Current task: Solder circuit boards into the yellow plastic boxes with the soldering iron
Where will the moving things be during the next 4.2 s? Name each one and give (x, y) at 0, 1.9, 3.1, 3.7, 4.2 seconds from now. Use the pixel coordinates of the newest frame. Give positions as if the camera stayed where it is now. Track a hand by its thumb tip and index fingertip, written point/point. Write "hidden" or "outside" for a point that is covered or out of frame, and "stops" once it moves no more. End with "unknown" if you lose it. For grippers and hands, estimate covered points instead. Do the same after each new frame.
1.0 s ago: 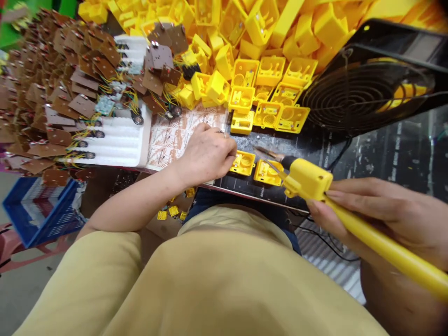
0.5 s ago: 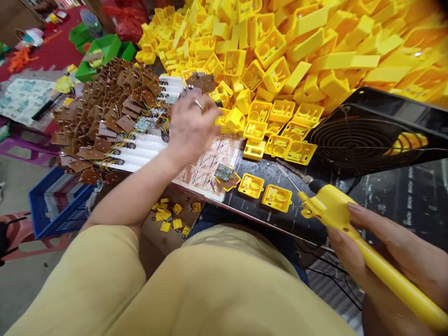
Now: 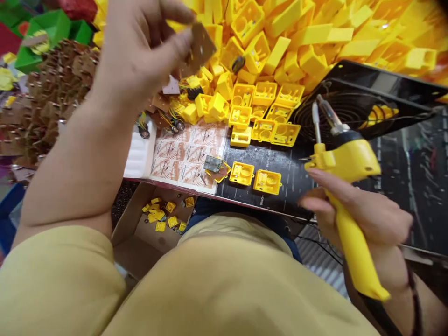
yellow soldering iron: (343, 168) (346, 229) (352, 220) (358, 213) (335, 221)
small wired circuit board: (197, 50) (217, 161) stops
left hand: (233, 73)/(221, 55) (257, 176)/(250, 181) (258, 178)/(252, 178) (255, 170)/(253, 174) (264, 170)/(256, 173)
right hand: (300, 191)/(294, 179) (342, 248)/(358, 230) (353, 243)/(358, 229) (349, 233)/(380, 202) (335, 242)/(338, 238)

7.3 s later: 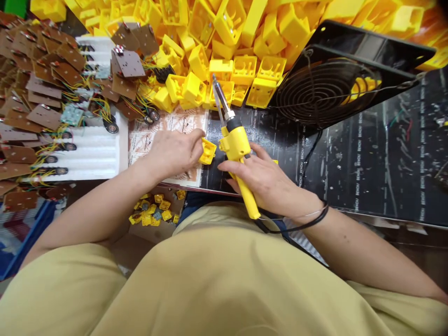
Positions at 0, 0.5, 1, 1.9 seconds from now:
yellow soldering iron: (237, 147) (299, 144) (271, 146) (221, 133)
yellow plastic box: (206, 151) (210, 163) (209, 163) (206, 161)
yellow plastic box: (247, 114) (247, 114) (232, 168) hidden
yellow plastic box: (273, 163) (273, 171) (254, 174) (260, 173)
small wired circuit board: (130, 63) (130, 63) (130, 63) (143, 68)
left hand: (197, 142)/(196, 137) (213, 176)/(232, 149) (231, 189)/(237, 150) (165, 76)/(167, 69)
right hand: (231, 176)/(219, 168) (262, 184)/(275, 161) (254, 184)/(253, 168) (208, 168)/(202, 156)

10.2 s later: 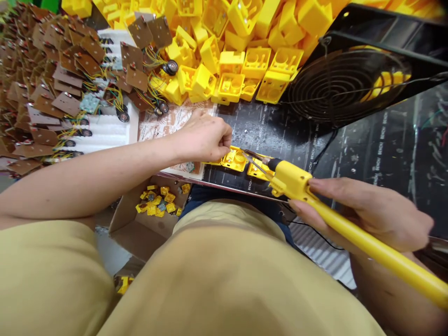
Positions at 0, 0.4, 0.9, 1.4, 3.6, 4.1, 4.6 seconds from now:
yellow soldering iron: (294, 183) (275, 180) (286, 162) (295, 147) (314, 181) hidden hidden
yellow plastic box: (259, 168) (259, 168) (259, 168) (258, 168) (245, 158) stops
small wired circuit board: (132, 55) (132, 55) (132, 55) (120, 45) (215, 157) hidden hidden
left hand: (222, 147)/(221, 151) (223, 147)/(221, 151) (221, 149)/(224, 153) (156, 65)/(158, 68) (231, 148)/(230, 149) (236, 150)/(233, 155) (231, 153)/(230, 161)
right hand: (291, 199)/(298, 188) (277, 200)/(288, 207) unknown

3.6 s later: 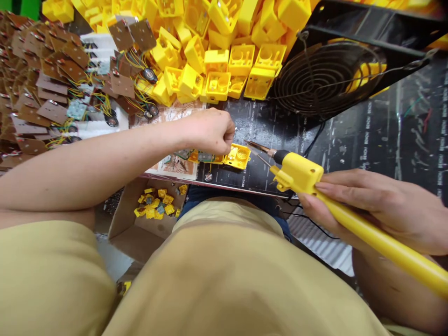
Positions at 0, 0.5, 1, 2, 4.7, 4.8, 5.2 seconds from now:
left hand: (222, 147)/(221, 148) (227, 148)/(225, 154) (222, 151)/(222, 160) (226, 150)/(221, 156) (238, 171)/(247, 141) (244, 191)/(257, 163) (224, 98)/(238, 52)

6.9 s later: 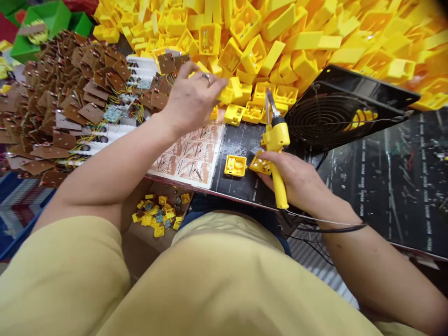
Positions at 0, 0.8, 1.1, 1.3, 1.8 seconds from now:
yellow soldering iron: (276, 140) (270, 145) (254, 140) (258, 144) (279, 149)
yellow plastic box: (261, 165) (250, 172) stops
yellow plastic box: (225, 92) (212, 160) (211, 164) (217, 165) (215, 164)
left hand: (218, 106)/(228, 90) (203, 168)/(218, 169) (214, 172)/(220, 145) (215, 168)/(226, 144) (147, 106)/(144, 109)
right hand: (260, 172)/(259, 159) (247, 177)/(249, 160) (235, 178)/(234, 158) (238, 178)/(237, 159) (254, 179)/(256, 157)

